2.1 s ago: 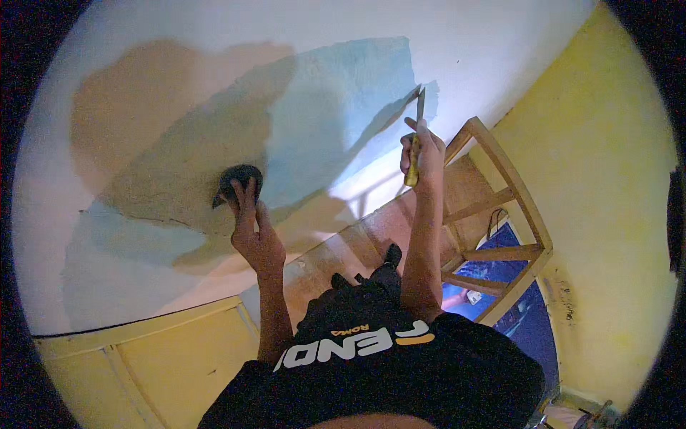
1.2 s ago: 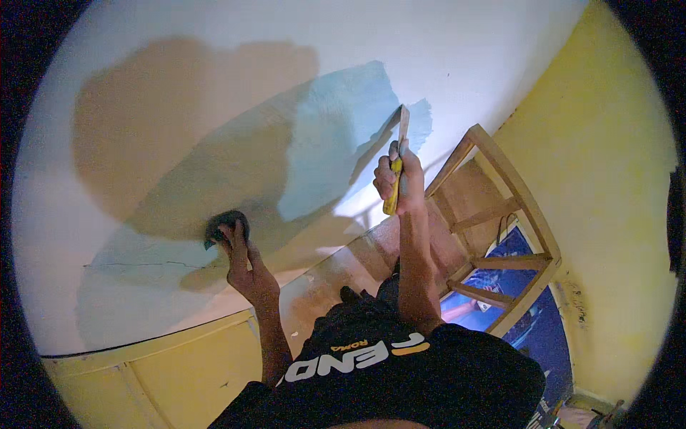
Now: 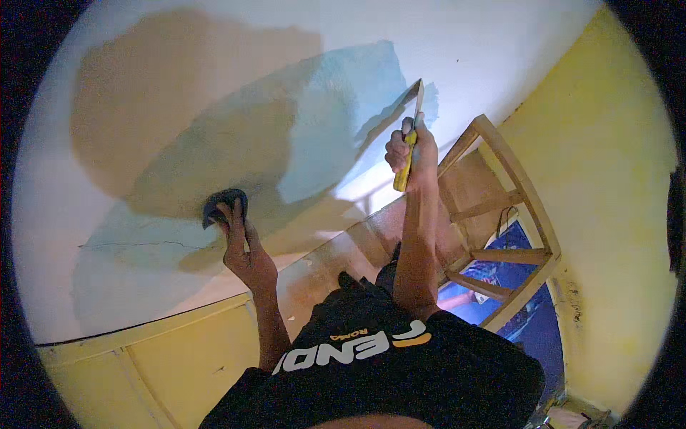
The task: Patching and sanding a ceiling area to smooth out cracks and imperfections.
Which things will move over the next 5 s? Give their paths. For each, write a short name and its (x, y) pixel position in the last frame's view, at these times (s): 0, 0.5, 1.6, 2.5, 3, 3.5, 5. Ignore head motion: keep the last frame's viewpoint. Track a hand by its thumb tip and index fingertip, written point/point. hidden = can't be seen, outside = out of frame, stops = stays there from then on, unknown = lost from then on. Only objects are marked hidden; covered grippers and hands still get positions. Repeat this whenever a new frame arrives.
yellow-handled putty knife: (413, 135) (403, 142) (424, 121) stops
dark blue sandpaper piece: (225, 205) (226, 201) (221, 218) stops
left hand: (246, 223)/(236, 201) (248, 221)/(238, 197) (246, 231)/(228, 215) stops
right hand: (422, 115)/(404, 132) (417, 119)/(399, 137) (428, 111)/(416, 142) (432, 113)/(423, 144) stops

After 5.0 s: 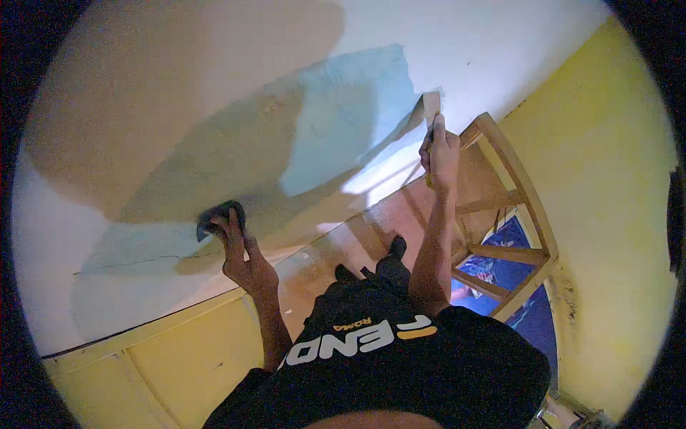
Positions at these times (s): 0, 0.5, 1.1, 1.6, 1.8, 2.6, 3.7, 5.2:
yellow-handled putty knife: (432, 127) (434, 126) (435, 126) (433, 124) (432, 125) (439, 119) (439, 115) (426, 120)

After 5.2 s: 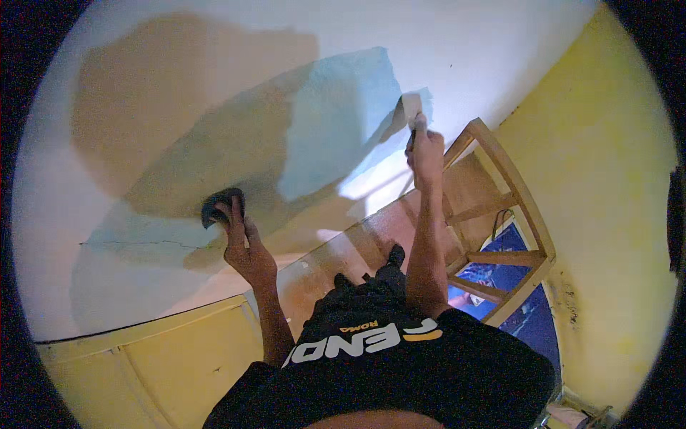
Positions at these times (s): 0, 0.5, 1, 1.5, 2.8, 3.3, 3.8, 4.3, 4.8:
right hand: (420, 114)/(411, 145) (418, 112)/(410, 142) (417, 112)/(406, 143) (419, 113)/(408, 143) (425, 111)/(420, 134) (427, 111)/(423, 144) (425, 111)/(421, 140) (426, 110)/(420, 143) (423, 110)/(414, 138)

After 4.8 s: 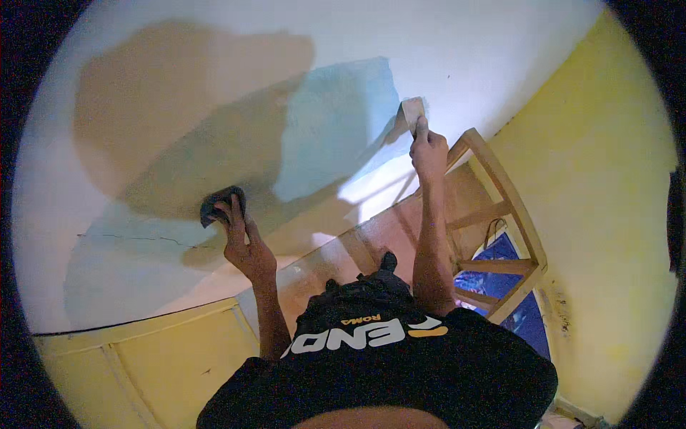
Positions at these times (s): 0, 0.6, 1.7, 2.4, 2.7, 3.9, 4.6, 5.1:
yellow-handled putty knife: (417, 124) (414, 125) (411, 130) (411, 130) (411, 132) (408, 130) (424, 151) (415, 142)
dark blue sandpaper piece: (223, 204) (220, 204) (221, 209) (223, 206) (223, 207) (224, 205) (221, 211) (213, 223)
left hand: (245, 218)/(233, 198) (246, 219)/(232, 198) (246, 220)/(233, 201) (247, 220)/(235, 201) (248, 218)/(235, 199) (249, 219)/(236, 198) (246, 224)/(231, 205) (246, 240)/(231, 227)
right hand: (421, 118)/(411, 145) (417, 120)/(410, 151) (414, 123)/(411, 146) (415, 124)/(409, 147) (414, 124)/(408, 145) (413, 123)/(410, 156) (423, 138)/(410, 150) (413, 124)/(408, 143)

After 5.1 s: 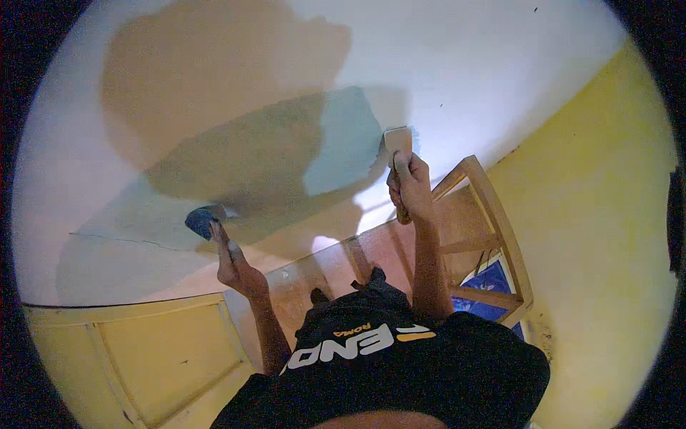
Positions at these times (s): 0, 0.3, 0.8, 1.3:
dark blue sandpaper piece: (203, 222) (240, 210) (254, 215) (259, 219)
left hand: (231, 242)/(219, 228) (264, 233)/(253, 220) (278, 237)/(266, 221) (281, 241)/(270, 223)

